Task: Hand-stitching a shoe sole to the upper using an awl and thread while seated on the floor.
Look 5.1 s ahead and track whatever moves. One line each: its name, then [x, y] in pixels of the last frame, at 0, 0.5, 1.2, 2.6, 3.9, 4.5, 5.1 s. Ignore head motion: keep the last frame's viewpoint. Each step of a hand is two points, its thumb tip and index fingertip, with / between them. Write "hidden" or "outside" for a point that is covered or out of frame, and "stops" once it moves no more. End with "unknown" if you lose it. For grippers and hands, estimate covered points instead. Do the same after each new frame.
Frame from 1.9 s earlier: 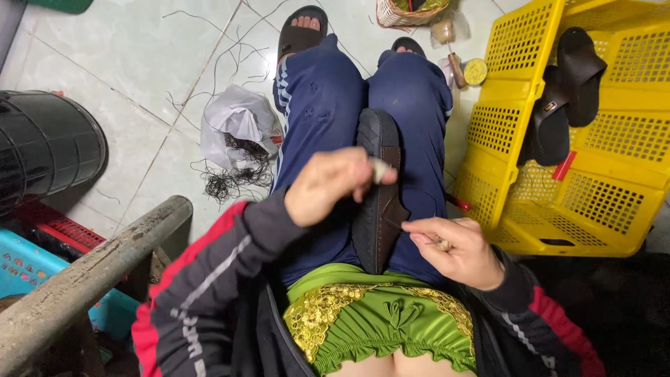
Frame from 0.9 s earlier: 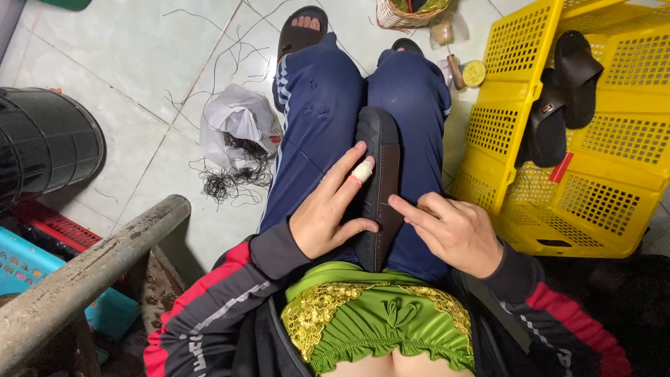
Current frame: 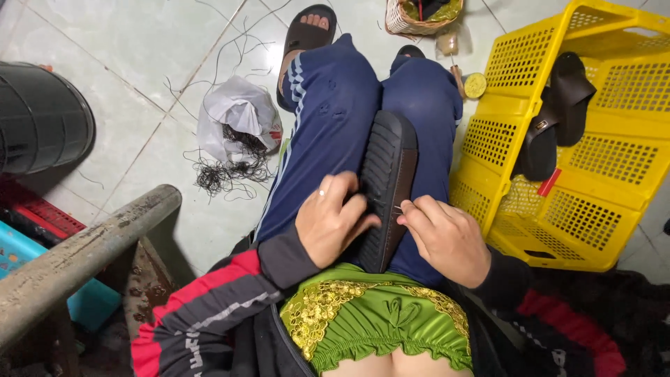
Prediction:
wooden-handled awl: [417, 213] [424, 214] [444, 227] [442, 211] hidden [422, 237] [427, 227]
black stitching thread: hidden hidden [399, 218] hidden hidden [411, 226] [410, 220]
left hand: [386, 230]/[365, 202] [372, 223]/[369, 198] [388, 238]/[379, 234] [341, 175]/[351, 148] [376, 218]/[368, 195] [401, 229]/[391, 231] [405, 236]/[396, 235]
right hand: [403, 215]/[403, 212] [411, 217]/[395, 202] [457, 227]/[448, 224] [433, 211]/[406, 197] [399, 221]/[398, 202] [428, 240]/[417, 231] [436, 226]/[430, 222]

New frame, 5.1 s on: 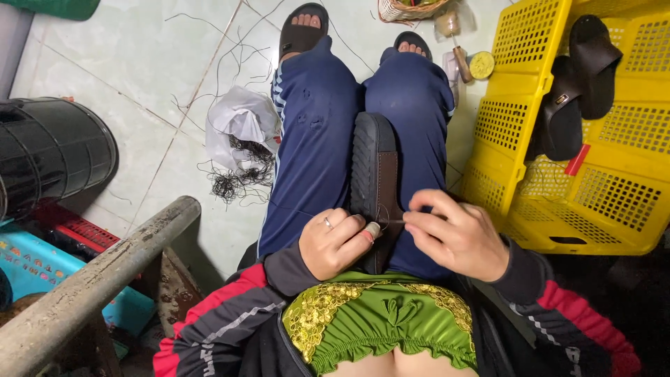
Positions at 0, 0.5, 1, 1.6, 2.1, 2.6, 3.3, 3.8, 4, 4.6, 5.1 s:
wooden-handled awl: [408, 222] [422, 216] [431, 230] [427, 205] [419, 199] [419, 199] [420, 200] [402, 199] [413, 204] [449, 220] [430, 196]
black stitching thread: [384, 216] [388, 222] [382, 216] [331, 181] [296, 157] hidden hidden [378, 202] [384, 200] [396, 202] [356, 184]
left hand: [380, 233]/[374, 232] [366, 225]/[354, 227] [338, 112]/[367, 130] [283, 158]/[287, 112] [369, 212]/[355, 165] [371, 210]/[352, 176] [366, 203]/[359, 189] [375, 220]/[372, 219] [377, 223]/[373, 217] [371, 187]/[385, 200] [295, 98]/[298, 117]
right hand: [417, 220]/[411, 216] [418, 220]/[406, 187] [409, 227]/[399, 224] [417, 209]/[388, 193] [415, 202]/[381, 187] [390, 200]/[376, 183] [416, 198]/[397, 192] [414, 204]/[403, 197] [488, 190]/[481, 182] [424, 217]/[416, 211] [420, 202]/[397, 182]

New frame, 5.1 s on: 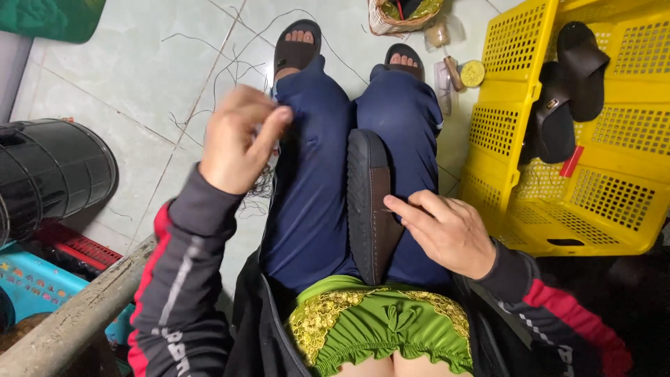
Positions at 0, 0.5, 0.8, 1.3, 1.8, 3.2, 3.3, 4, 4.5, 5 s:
brown slide sandal with black sole: [372, 205] [357, 202] [358, 201] [361, 205] [374, 215] [353, 197] stops
wooden-handled awl: [417, 212] [408, 209] hidden hidden hidden [402, 190] stops
black stitching thread: [347, 198] [313, 182] [294, 174] [294, 174] [294, 174] [294, 174] [294, 174] [294, 174] [294, 174] hidden
left hand: [285, 116]/[288, 134] [359, 220]/[344, 170] [362, 218]/[349, 174] [363, 220]/[350, 177] [341, 211]/[351, 211] [359, 257]/[406, 260] [346, 244]/[405, 251] [355, 252]/[407, 241] [367, 295]/[407, 274] [268, 172]/[277, 135]
right hand: [407, 217]/[385, 197] [404, 208]/[372, 193] [391, 208]/[370, 191] [384, 209]/[371, 194] [393, 211]/[385, 199] [394, 279]/[392, 250] [396, 275]/[392, 249] [382, 283]/[388, 249] [403, 291]/[387, 276] [513, 144]/[498, 125]

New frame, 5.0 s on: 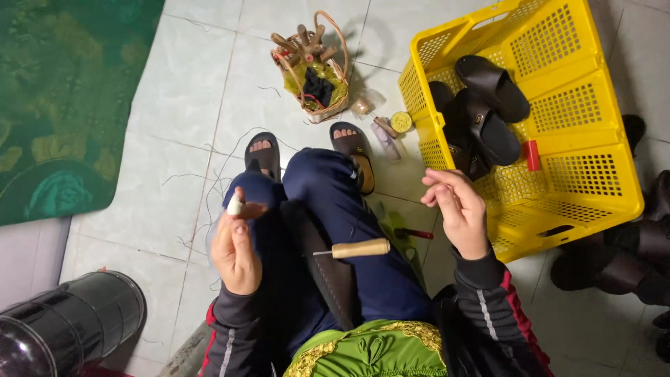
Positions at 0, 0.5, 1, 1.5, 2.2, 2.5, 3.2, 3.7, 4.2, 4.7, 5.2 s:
left hand: [239, 223]/[246, 194] [282, 195]/[285, 186] [281, 183]/[289, 172] [275, 192]/[281, 184] [279, 201]/[277, 191] [265, 199]/[264, 194] [283, 167]/[278, 165] [295, 171]/[291, 162] [292, 175]/[288, 163] stops
right hand: [441, 185]/[429, 171] [418, 148]/[411, 139] [404, 176]/[402, 173] [403, 199]/[404, 200] [401, 187]/[402, 184] [409, 204]/[410, 203] [414, 192]/[415, 189] [373, 99]/[371, 97] [357, 53]/[360, 54] [358, 48]/[359, 46] [370, 45]/[370, 46]

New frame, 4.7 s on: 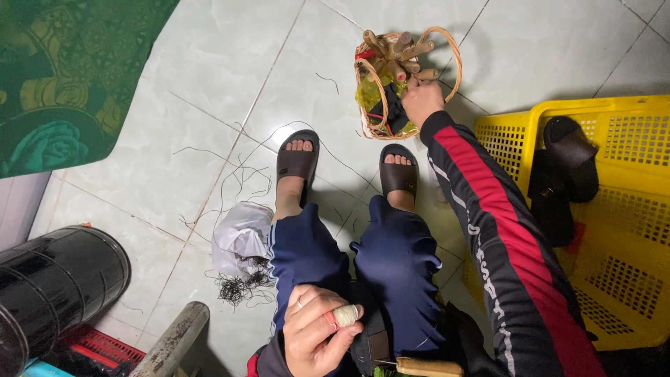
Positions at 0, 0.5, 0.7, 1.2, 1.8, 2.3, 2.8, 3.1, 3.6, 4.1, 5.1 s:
left hand: [366, 326]/[361, 312] [368, 327]/[366, 313] [369, 328]/[367, 315] [368, 326]/[364, 313] [368, 327]/[364, 312] [430, 128]/[435, 125] [422, 85]/[417, 86] [414, 85]/[420, 80] stops
right hand: [413, 95]/[414, 93] [432, 100]/[431, 100] [421, 95]/[431, 95] [431, 94]/[430, 96] [426, 95]/[431, 90] [435, 100]/[433, 102] [435, 93]/[436, 97] [433, 98]/[432, 102] [427, 102]/[429, 107] [420, 100]/[422, 102] [456, 132]/[463, 122]

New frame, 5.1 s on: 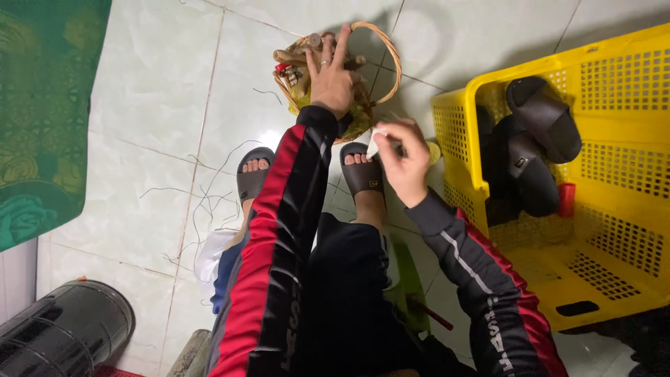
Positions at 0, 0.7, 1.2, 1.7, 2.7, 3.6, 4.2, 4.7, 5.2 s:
white bandage strip: [374, 145] [394, 139] [401, 358] outside outside outside outside outside outside
left hand: [354, 81]/[354, 74] [363, 111]/[365, 103] outside/[298, 358] outside outside outside outside outside outside
right hand: [376, 137]/[379, 128] [394, 135]/[403, 114] [404, 352]/[410, 326] outside outside outside outside outside outside

